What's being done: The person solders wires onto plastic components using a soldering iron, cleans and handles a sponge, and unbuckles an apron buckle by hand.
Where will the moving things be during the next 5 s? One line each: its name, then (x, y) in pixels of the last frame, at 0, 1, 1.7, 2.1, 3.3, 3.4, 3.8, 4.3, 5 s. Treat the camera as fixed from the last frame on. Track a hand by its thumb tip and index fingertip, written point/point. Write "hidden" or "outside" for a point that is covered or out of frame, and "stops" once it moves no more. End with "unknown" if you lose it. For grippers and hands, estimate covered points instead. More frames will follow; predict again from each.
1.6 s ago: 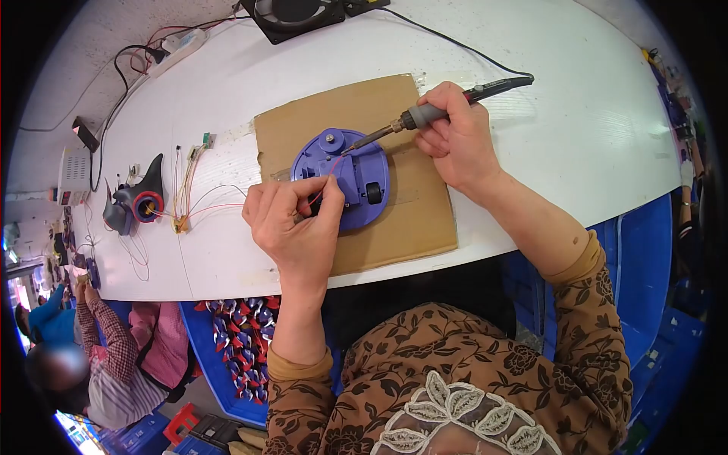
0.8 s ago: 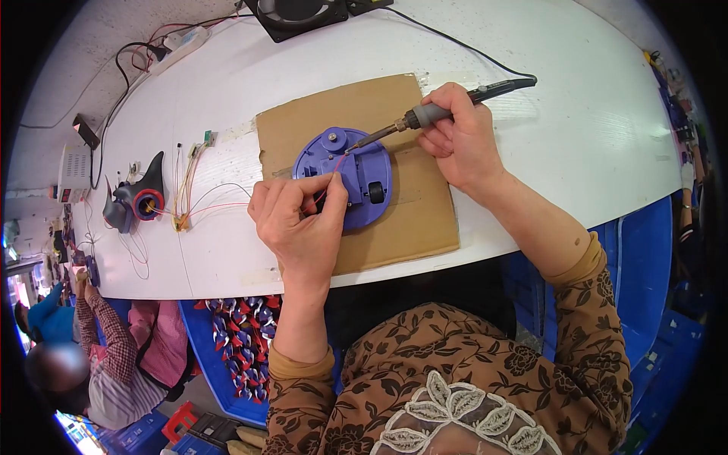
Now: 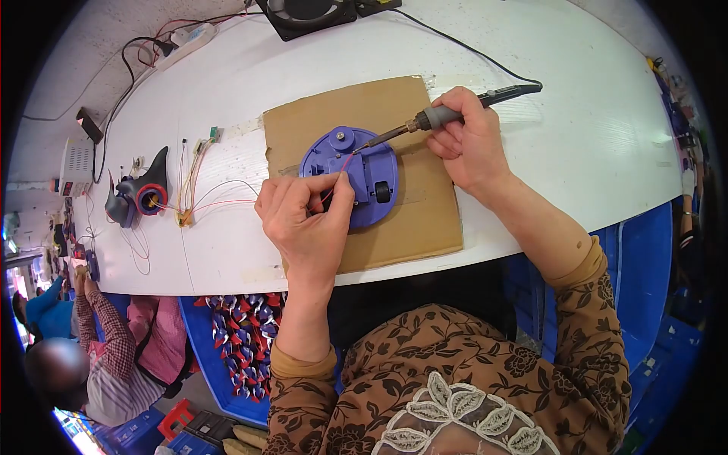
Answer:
soldering iron: (436, 117) (440, 113) (464, 91) (462, 90) (459, 93) (458, 94) (456, 96) (467, 98) (459, 97)
purple plastic toy base: (353, 177) (353, 177) (315, 164) (250, 166) (208, 171) (178, 175) (143, 170) stops
black and red toy shell: (151, 188) (151, 188) (151, 188) (151, 188) (193, 183) (163, 187) (128, 176) stops
left hand: (337, 181)/(336, 187) (338, 180)/(336, 187) (328, 176)/(276, 128) (198, 178)/(199, 179) (226, 178)/(163, 182) (191, 178)/(135, 187) (165, 194)/(132, 191) (300, 218)/(286, 217) (395, 250)/(391, 249)
right hand: (450, 95)/(447, 111) (453, 94)/(452, 109) (476, 73)/(478, 88) (474, 73)/(473, 84) (465, 76)/(466, 88) (464, 77)/(465, 89) (460, 79)/(466, 92) (473, 82)/(479, 100) (465, 81)/(468, 97)

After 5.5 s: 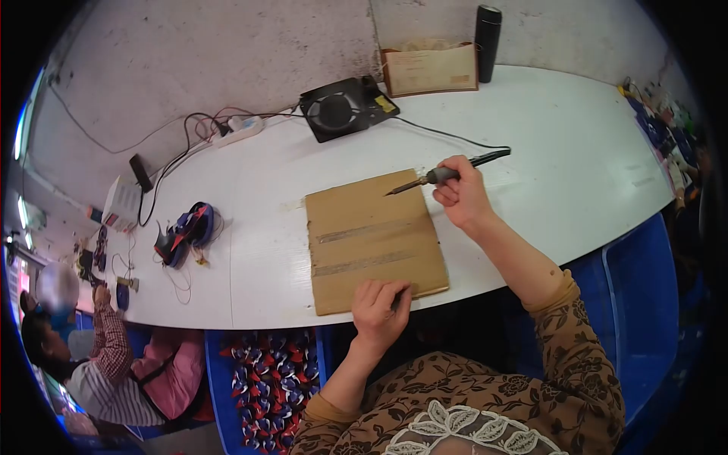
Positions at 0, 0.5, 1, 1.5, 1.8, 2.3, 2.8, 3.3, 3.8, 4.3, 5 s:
soldering iron: (441, 174) (463, 178) (507, 86) (495, 85) (486, 90) (485, 125) (491, 116) (484, 117) (481, 116) (482, 115) (486, 112)
yellow sponge: (384, 104) (384, 104) (384, 104) (384, 104) (384, 104) (384, 104) (384, 104) (384, 104) (384, 104) (384, 104) (397, 70)
left hand: (403, 288)/(405, 286) (404, 288)/(404, 287) (405, 289)/(406, 289) (407, 291)/(407, 289) (388, 265)/(385, 262) (372, 70)/(367, 65) (384, 72)/(375, 68) (384, 32)/(383, 32) (387, 43)/(390, 42) (383, 87)/(380, 76) (387, 102)/(386, 99)
right hand: (448, 161)/(448, 172) (461, 160)/(468, 168) (502, 99)/(509, 96) (490, 86)/(487, 69) (484, 106)/(479, 84) (477, 138)/(481, 117) (481, 139)/(488, 113) (475, 142)/(480, 116) (472, 143)/(477, 117) (472, 141)/(479, 116) (477, 139)/(483, 113)

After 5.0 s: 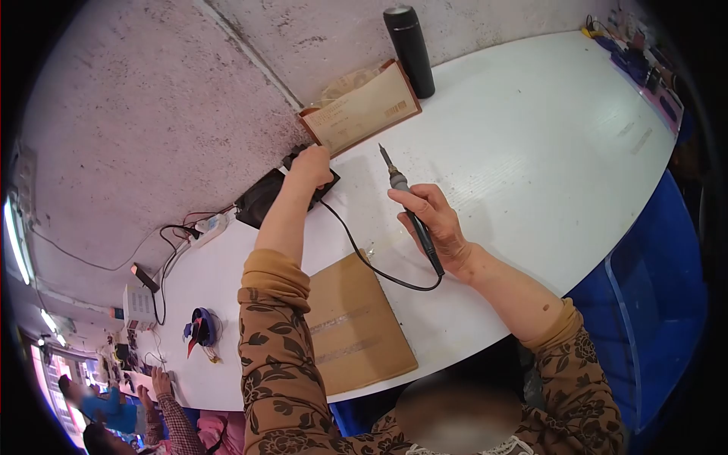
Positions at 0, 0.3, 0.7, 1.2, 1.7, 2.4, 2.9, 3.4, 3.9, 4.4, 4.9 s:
soldering iron: (402, 190) (406, 189) (333, 157) (285, 147) (289, 157) (289, 157) (289, 157) (289, 157) (289, 157) (289, 157) hidden
yellow sponge: (315, 139) (311, 120) (343, 216) (303, 208) (266, 260) (353, 355) (359, 366) (358, 367) (360, 359) (354, 374) (350, 367)
left hand: (320, 175)/(319, 170) (318, 144)/(313, 138) (331, 227)/(338, 218) (296, 220)/(295, 208) (261, 275)/(269, 268) (344, 372)/(339, 354) (343, 377)/(337, 373) (341, 372)/(337, 367) (360, 410)/(365, 410) (342, 389)/(345, 377) (330, 380)/(342, 372)
right hand: (404, 217)/(396, 195) (410, 209)/(400, 189) (332, 166)/(326, 149) (281, 160)/(285, 152) (340, 160)/(342, 155) (348, 371)/(342, 353) (356, 381)/(351, 370) (352, 382)/(348, 376) (359, 372)/(356, 358) (360, 385)/(356, 375) (357, 375)/(354, 365)

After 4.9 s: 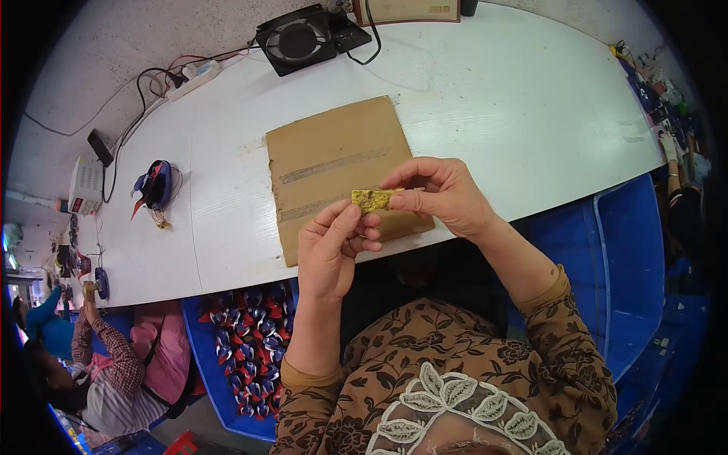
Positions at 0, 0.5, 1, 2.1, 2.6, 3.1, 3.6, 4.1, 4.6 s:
yellow sponge: (372, 200) (371, 200) (369, 206) (371, 201) (367, 204) (360, 210) (377, 212) (366, 220) (370, 215)
left hand: (350, 208)/(364, 202) (361, 210)/(355, 205) (362, 213)/(360, 208) (360, 212)/(358, 206) (365, 213)/(358, 212) (357, 215)/(351, 214) (346, 215)/(357, 219) (345, 217)/(358, 214) (350, 220)/(356, 215)
right hand: (395, 198)/(387, 188) (387, 208)/(382, 200) (386, 218)/(381, 210) (391, 210)/(381, 199) (386, 214)/(378, 207) (381, 220)/(373, 214) (387, 203)/(376, 202) (394, 228)/(384, 217) (391, 218)/(383, 212)

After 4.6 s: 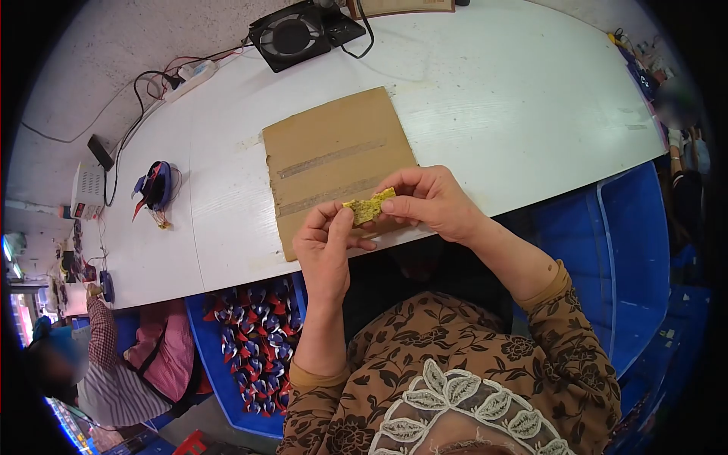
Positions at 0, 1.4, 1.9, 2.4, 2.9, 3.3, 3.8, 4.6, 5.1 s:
yellow sponge: (369, 207) (435, 137) stops
left hand: (344, 210)/(351, 205) (393, 289)/(390, 279) (408, 269)/(397, 258) (408, 269)/(401, 260) (412, 267)/(404, 255) (413, 265)/(408, 253) (412, 265)/(405, 252) (413, 264)/(408, 253) (408, 315)/(416, 299)
right hand: (386, 206)/(378, 201) (492, 278)/(504, 253) (448, 247)/(460, 230) (444, 245)/(456, 231) (449, 246)/(461, 232) (449, 246)/(460, 231) (450, 246)/(461, 231) (450, 247)/(462, 232) (465, 299)/(457, 284)

